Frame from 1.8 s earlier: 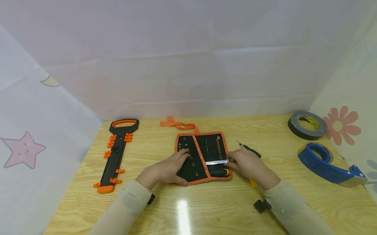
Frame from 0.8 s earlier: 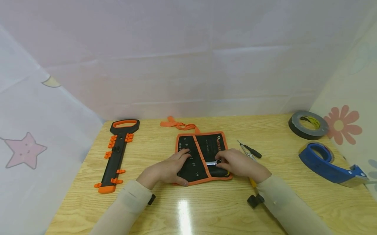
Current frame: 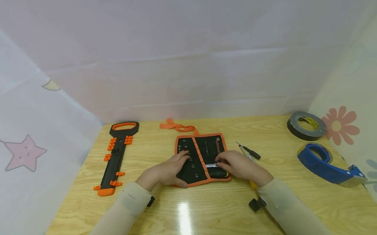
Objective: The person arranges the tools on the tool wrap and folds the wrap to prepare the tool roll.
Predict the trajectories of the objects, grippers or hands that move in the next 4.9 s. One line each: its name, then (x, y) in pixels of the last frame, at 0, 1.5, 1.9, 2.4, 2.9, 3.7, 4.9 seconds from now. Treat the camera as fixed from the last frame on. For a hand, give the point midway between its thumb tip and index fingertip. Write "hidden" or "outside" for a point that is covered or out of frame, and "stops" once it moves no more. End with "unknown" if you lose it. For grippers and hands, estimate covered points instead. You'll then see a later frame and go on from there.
yellow-handled screwdriver: (252, 183) (252, 183) (247, 171) (244, 170) (243, 167) (240, 159) (230, 154)
right hand: (212, 164) (241, 170) (242, 174) (241, 176) (241, 172) (240, 165) (230, 158)

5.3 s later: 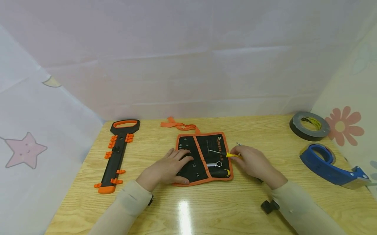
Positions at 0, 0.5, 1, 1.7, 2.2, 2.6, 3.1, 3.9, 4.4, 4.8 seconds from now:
yellow-handled screwdriver: (227, 155) (225, 155) (224, 156) (221, 156) (216, 155) (214, 156) (213, 156) (210, 156) stops
right hand: (226, 158) (223, 157) (223, 157) (219, 157) (213, 157) (212, 158) (211, 157) (207, 157) stops

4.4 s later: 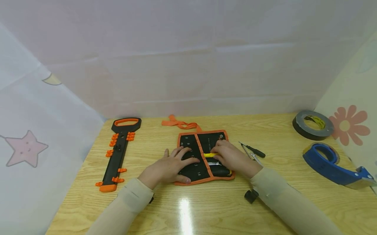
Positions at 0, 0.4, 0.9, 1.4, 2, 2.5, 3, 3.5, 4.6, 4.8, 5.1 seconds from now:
black screwdriver with yellow accents: (253, 159) (253, 159) (253, 159) (253, 159) (253, 159) (253, 159) (255, 164) (255, 164) (251, 158) (249, 156) (242, 152)
right hand: (207, 156) (207, 156) (207, 155) (217, 155) (231, 156) (243, 160) (252, 170) (252, 171) (250, 166) (248, 163) (242, 158)

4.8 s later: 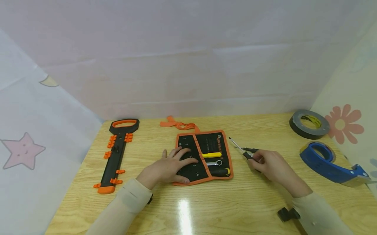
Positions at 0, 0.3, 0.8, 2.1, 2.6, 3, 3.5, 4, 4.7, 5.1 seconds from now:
black screwdriver with yellow accents: (247, 155) (240, 152) (230, 149) (218, 148) (213, 148) stops
right hand: (246, 163) (240, 157) (230, 150) (218, 147) (213, 147) (210, 147) (207, 148) (206, 147) (232, 150) (249, 161)

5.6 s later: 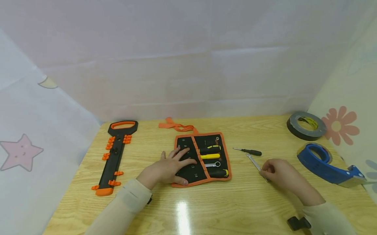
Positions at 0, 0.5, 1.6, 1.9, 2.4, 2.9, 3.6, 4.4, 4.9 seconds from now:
small silver combination wrench: (258, 168) (256, 168) (249, 157) (246, 154) (239, 149) (227, 144) (218, 142) (211, 141) (208, 142)
right hand: (257, 173) (255, 175) (250, 163) (247, 159) (239, 152) (229, 147) (218, 144) (212, 141) (209, 142)

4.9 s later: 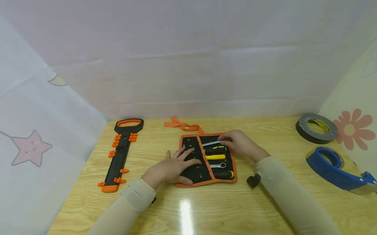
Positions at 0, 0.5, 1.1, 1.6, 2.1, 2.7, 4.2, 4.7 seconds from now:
small silver combination wrench: (214, 143) (210, 143) (207, 144) stops
right hand: (214, 142) (211, 143) (204, 145) (202, 145) (204, 144) (223, 142) (258, 156) (257, 155)

